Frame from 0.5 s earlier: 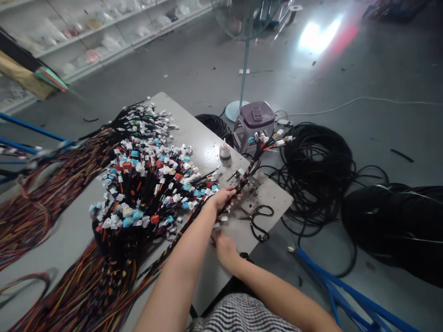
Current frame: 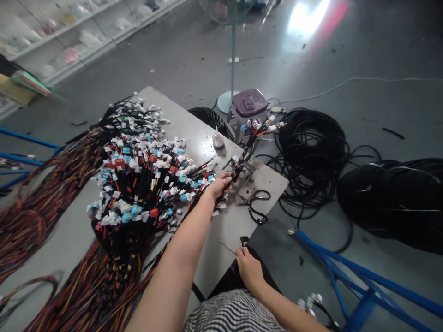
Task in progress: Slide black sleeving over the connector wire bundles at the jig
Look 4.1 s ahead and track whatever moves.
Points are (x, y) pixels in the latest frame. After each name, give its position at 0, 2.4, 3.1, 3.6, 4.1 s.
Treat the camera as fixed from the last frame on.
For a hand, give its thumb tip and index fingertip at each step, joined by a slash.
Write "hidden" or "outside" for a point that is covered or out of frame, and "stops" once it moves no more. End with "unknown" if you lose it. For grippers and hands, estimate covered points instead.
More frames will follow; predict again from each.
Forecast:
L-shaped metal rod: (229, 248) (235, 180) stops
left hand: (235, 178)/(232, 176) (228, 169)/(232, 182) (235, 175)/(235, 173) (237, 177)/(240, 173) (236, 172)/(240, 170)
right hand: (238, 257)/(234, 256) (248, 165)/(243, 165) stops

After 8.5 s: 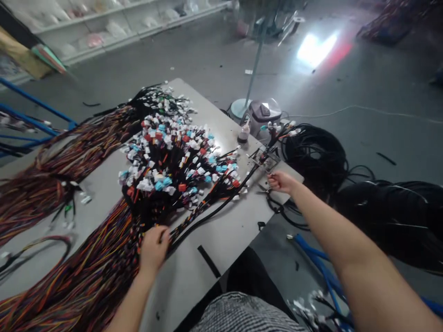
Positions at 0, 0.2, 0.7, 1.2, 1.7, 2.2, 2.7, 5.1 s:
wire harness with connectors: (232, 191) (247, 178) (259, 159) (259, 159) (257, 160) (254, 162) (254, 160) outside
L-shaped metal rod: (264, 183) (266, 186) (250, 213) stops
black scissors: (271, 197) (271, 197) (271, 197) (271, 197) (267, 196) (270, 206) (266, 185) (272, 198)
black sleeving length: (206, 218) (223, 202) (246, 182) (246, 188) (245, 193) (247, 198) (250, 194) outside
left hand: (167, 233)/(168, 233) (232, 179)/(234, 182) (261, 150)/(261, 161) unknown
right hand: (268, 171)/(269, 177) (276, 179)/(279, 186) (264, 187)/(264, 193) (262, 145)/(262, 148) (272, 185)/(275, 179) (273, 201)/(278, 204) (258, 175)/(266, 184) outside

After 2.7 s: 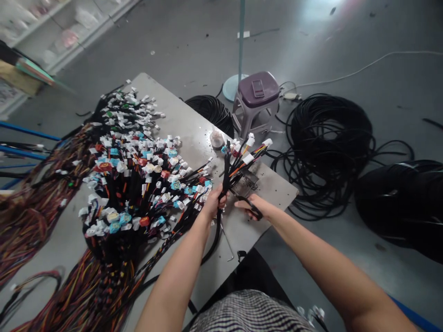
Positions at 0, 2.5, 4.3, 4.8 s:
wire harness with connectors: (226, 184) outside hidden hidden
black scissors: (248, 206) (255, 219) stops
black sleeving length: (217, 235) outside hidden hidden
left hand: (222, 181)/(228, 194) (158, 273)/(158, 262) outside unknown
right hand: (230, 204)/(242, 212) outside unknown

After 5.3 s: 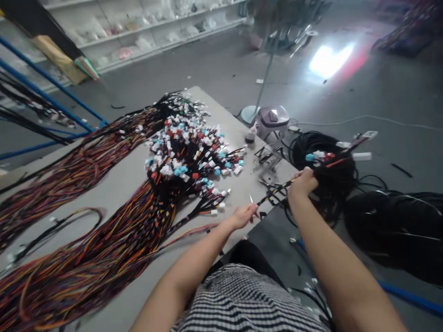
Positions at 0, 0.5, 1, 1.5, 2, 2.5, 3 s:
wire harness with connectors: (271, 194) (268, 154) (264, 155) (266, 153) stops
L-shaped metal rod: (252, 200) (252, 200) (250, 198) (248, 210) (275, 178) (256, 155) (264, 162)
left hand: (253, 202)/(256, 209) (259, 160)/(258, 166) (262, 158)/(258, 155) (265, 156)/(262, 159) (266, 156)/(262, 160) (259, 152)/(259, 164) (258, 150)/(260, 165)
right hand: (305, 169)/(302, 173) (288, 128)/(285, 137) (247, 196)/(249, 194) (259, 217)/(254, 217) (283, 175)/(279, 177) (266, 157)/(265, 161) (279, 150)/(276, 150)

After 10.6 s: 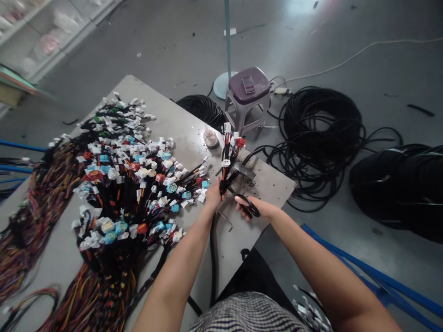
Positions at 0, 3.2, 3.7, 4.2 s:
wire harness with connectors: hidden (119, 310) (186, 273) (256, 234)
black scissors: (243, 203) (248, 215) stops
left hand: (216, 176)/(225, 194) outside unknown

